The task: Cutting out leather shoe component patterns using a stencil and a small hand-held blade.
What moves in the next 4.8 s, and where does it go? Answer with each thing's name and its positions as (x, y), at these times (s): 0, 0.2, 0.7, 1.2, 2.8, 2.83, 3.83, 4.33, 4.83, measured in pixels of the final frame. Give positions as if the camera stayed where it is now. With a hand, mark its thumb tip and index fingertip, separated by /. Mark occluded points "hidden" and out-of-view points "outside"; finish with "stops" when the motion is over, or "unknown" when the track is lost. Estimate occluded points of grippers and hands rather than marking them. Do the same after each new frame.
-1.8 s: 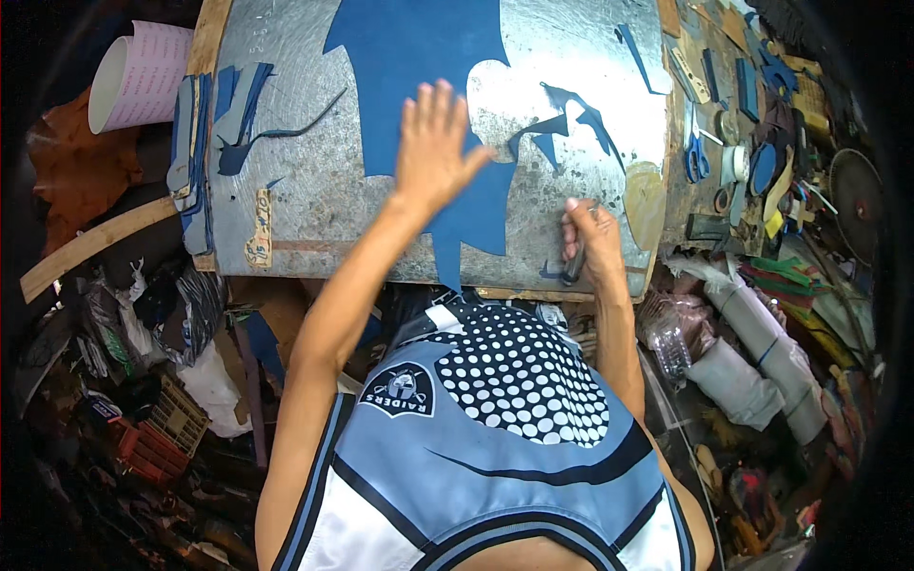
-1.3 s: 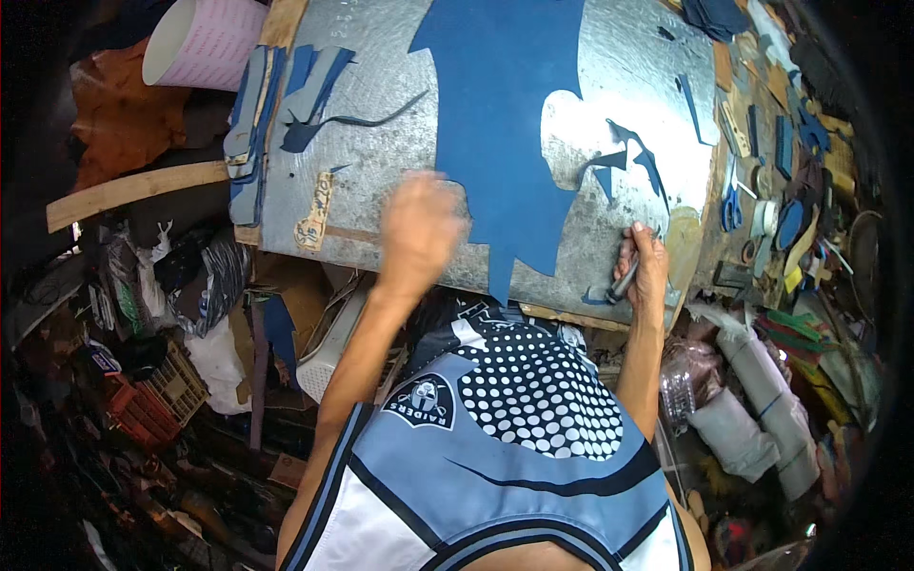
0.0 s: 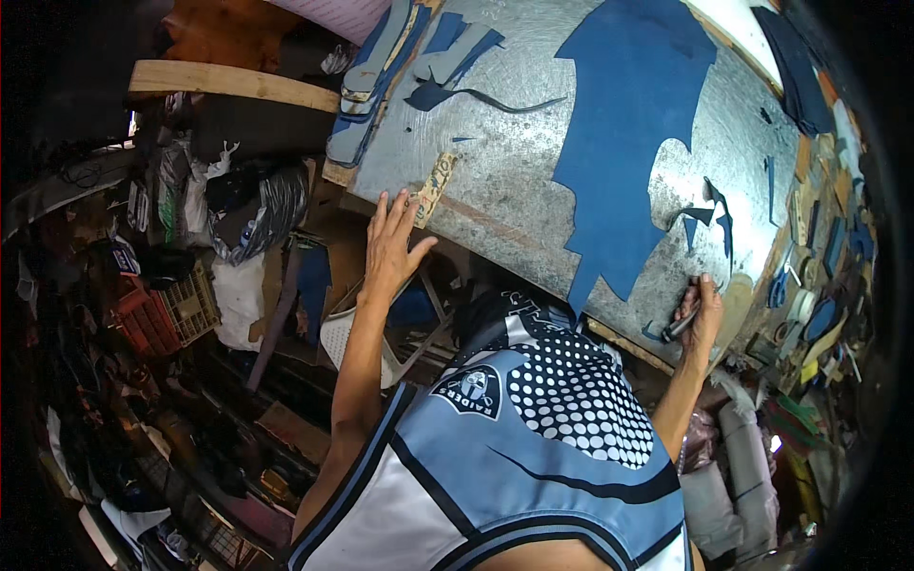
small hand knife: (681, 321) (680, 319) (714, 301) (781, 224) (759, 259) (749, 264) (611, 207) (606, 227) (604, 225)
tan stencil with writing: (433, 190) (429, 192) (460, 164) (734, 163) (735, 180) stops
shiny metal stencil: (780, 193) (780, 193) (780, 193) (780, 193) (771, 187) (764, 189) (581, 168) stops
left hand: (426, 235)/(412, 201) (418, 233)/(414, 209) (409, 189)/(411, 172) (698, 161)/(722, 160) (560, 185)/(560, 157) (560, 185)/(560, 158) (566, 177)/(575, 121) unknown
right hand: (707, 274)/(697, 282) (705, 271)/(696, 280) (729, 263)/(717, 273) (762, 200)/(772, 210) (769, 225)/(771, 221) (760, 228)/(761, 223) (597, 202)/(605, 194) (590, 218)/(605, 198) (588, 215)/(605, 195)

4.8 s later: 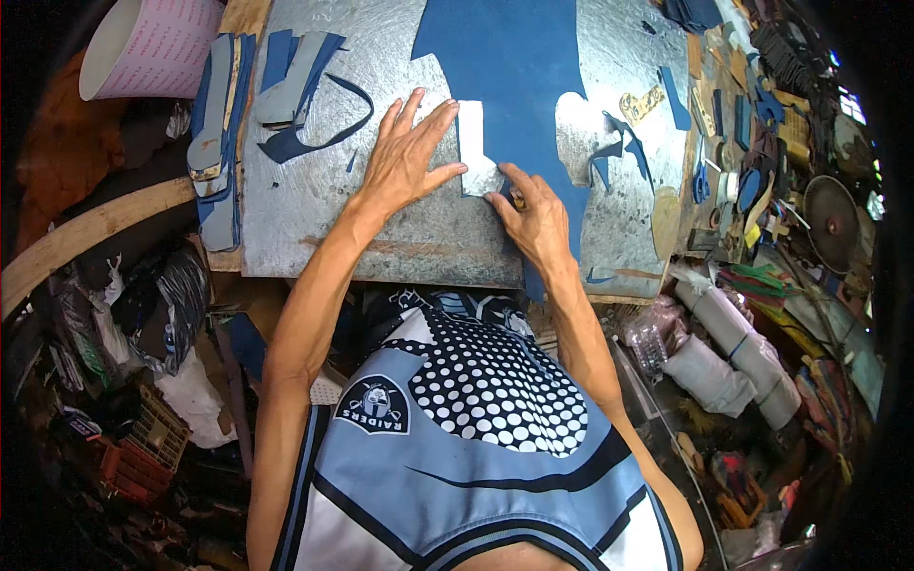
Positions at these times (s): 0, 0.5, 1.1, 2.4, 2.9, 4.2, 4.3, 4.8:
small hand knife: (517, 198) (515, 195) (514, 197) (514, 193) (504, 118) (489, 108) (496, 108) (506, 108)
right hand: (496, 196)/(507, 167) (498, 194)/(502, 164) (498, 196)/(500, 167) (499, 192)/(502, 164) (506, 119)/(502, 95) (499, 110)/(484, 98) (506, 110)/(489, 99) (516, 110)/(502, 100)

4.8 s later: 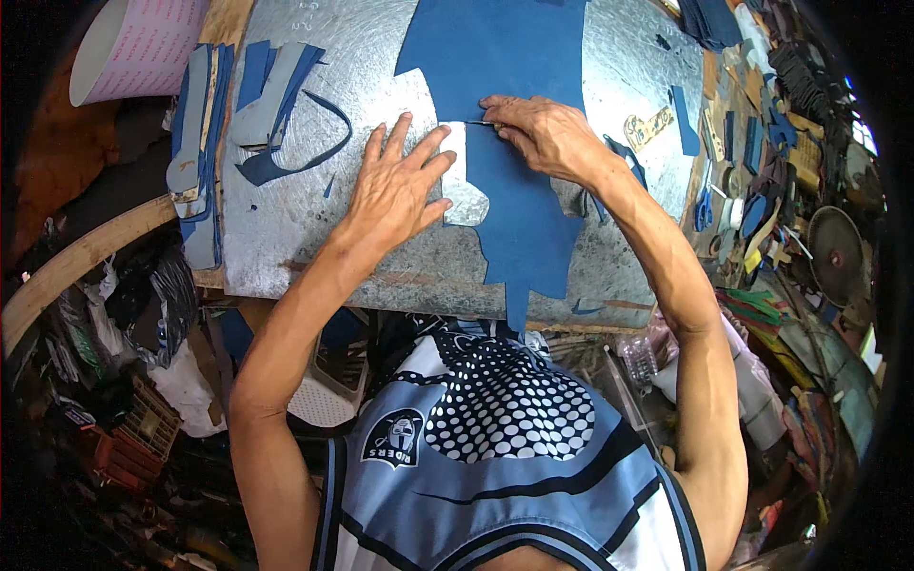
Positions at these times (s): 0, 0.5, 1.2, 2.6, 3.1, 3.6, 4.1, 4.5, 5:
small hand knife: (496, 126) (487, 144) (480, 145) (498, 202) (506, 216) (497, 228) (489, 243) (503, 255) (471, 229)
right hand: (507, 128)/(492, 116) (488, 153)/(491, 129) (481, 154)/(487, 135) (505, 213)/(500, 195) (511, 230)/(508, 212) (498, 235)/(504, 215) (489, 248)/(500, 232) (503, 262)/(506, 243) (487, 239)/(473, 223)

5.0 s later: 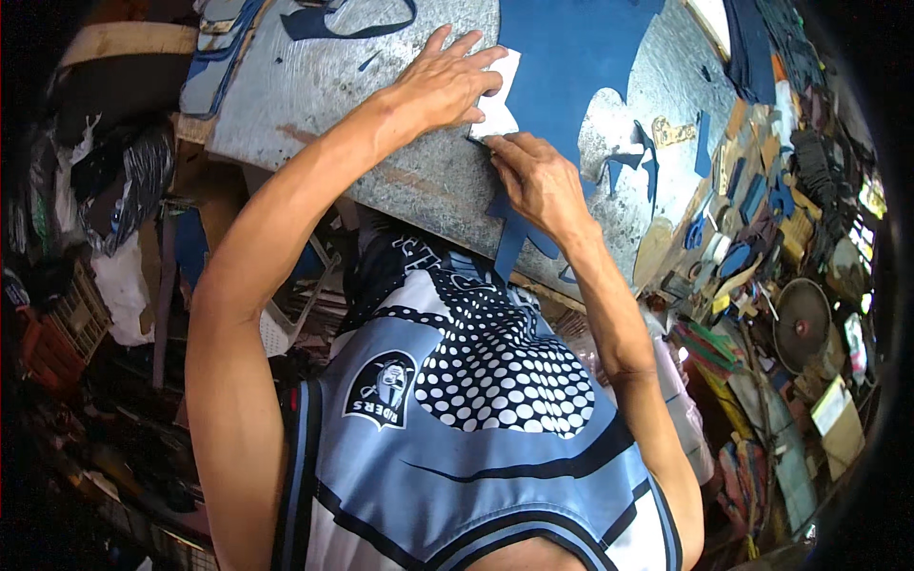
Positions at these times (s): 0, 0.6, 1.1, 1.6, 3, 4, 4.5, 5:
small hand knife: (488, 147) (510, 156) (522, 158) (535, 156) (570, 180) (707, 183) (709, 173) (702, 177)
shiny metal stencil: (498, 97) (498, 97) (498, 97) (498, 97) (517, 104) (690, 142) (686, 137) (704, 145)
small boot-shaped blue leather piece: hidden hidden hidden hidden (497, 120) (692, 120) (678, 134) (695, 139)
left hand: (471, 111)/(486, 87) (468, 117)/(486, 83) (484, 130)/(490, 89) (488, 133)/(494, 92) (512, 96)/(506, 77) (514, 112)/(513, 87) (509, 108)/(504, 86) (541, 131)/(545, 80)
right hand: (501, 162)/(492, 142) (521, 165)/(510, 146) (533, 166)/(522, 149) (548, 163)/(535, 149) (586, 147)/(572, 147) (690, 168)/(692, 157) (701, 165)/(700, 166) (696, 169)/(701, 166)

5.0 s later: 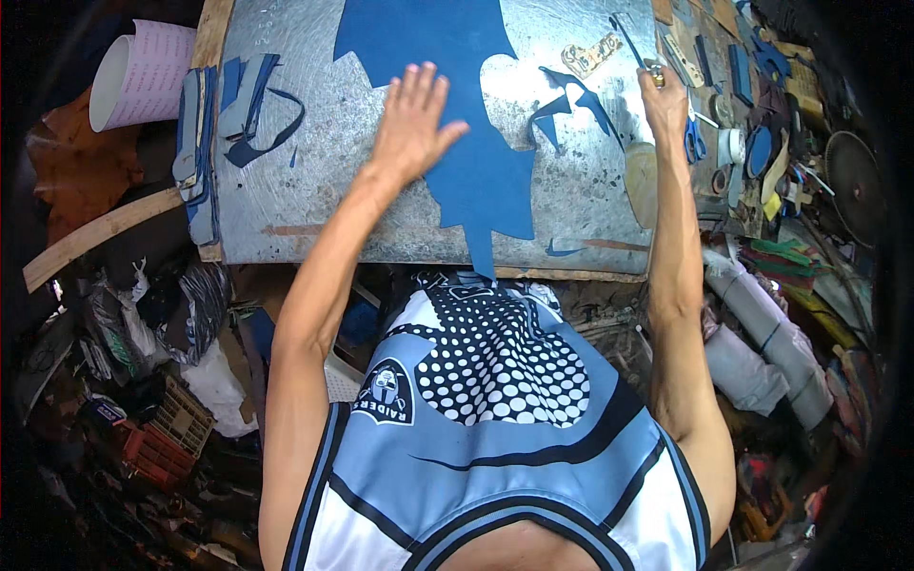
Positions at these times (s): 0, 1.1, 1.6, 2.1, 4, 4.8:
small hand knife: (657, 76) hidden hidden (651, 174) (510, 291) (538, 254)
tan stencil with writing: (590, 56) (590, 61) (591, 62) (632, 96) (481, 242) (512, 236)
left hand: (464, 126)/(443, 81) (399, 273)/(399, 263) (436, 265)/(435, 255) outside (448, 266)/(458, 240) (377, 27)/(344, 4)
right hand: (644, 71)/(652, 65) (578, 45)/(604, 28) (607, 59)/(632, 51) (659, 136)/(662, 132) (484, 281)/(488, 267) (518, 252)/(521, 248)

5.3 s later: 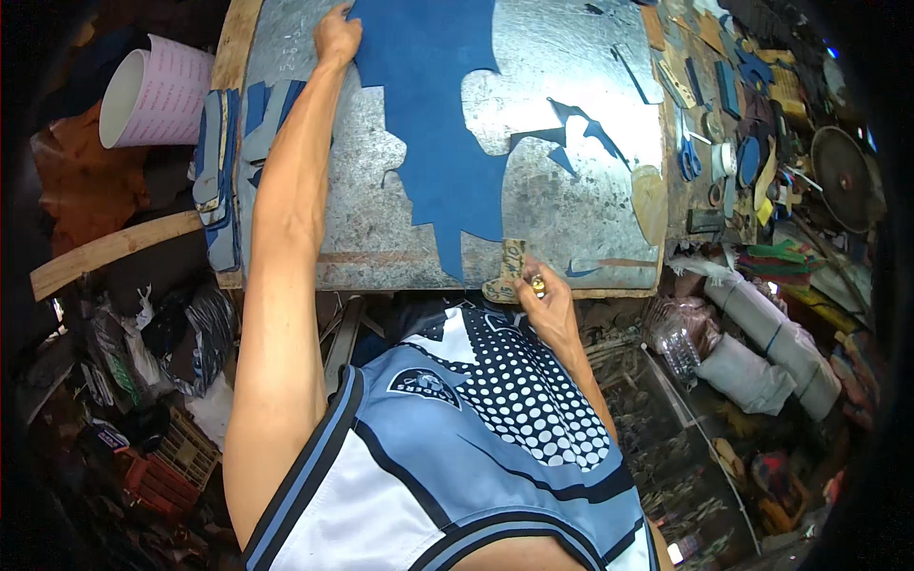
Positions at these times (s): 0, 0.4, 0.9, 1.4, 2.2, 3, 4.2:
small hand knife: (538, 285) (586, 292) (590, 235) (520, 196) (648, 105) (688, 101) (526, 210)
tan stencil with writing: (508, 273) (570, 257) (561, 202) (487, 191) (585, 48) stops
shiny metal stencil: (641, 76) (641, 76) (641, 76) (641, 76) (641, 76) (662, 72) (463, 226)
left hand: (364, 18)/(347, 7) (493, 114)/(468, 72) (512, 319)/(521, 285) (435, 289)/(434, 273) (428, 209)/(423, 178) (431, 271)/(420, 235) (392, 253)/(385, 227)
right hand: (522, 281)/(521, 266) (575, 263)/(576, 260) (568, 217)/(576, 202) (503, 200)/(503, 190) (634, 74)/(633, 68) (668, 84)/(675, 73) (518, 219)/(510, 203)

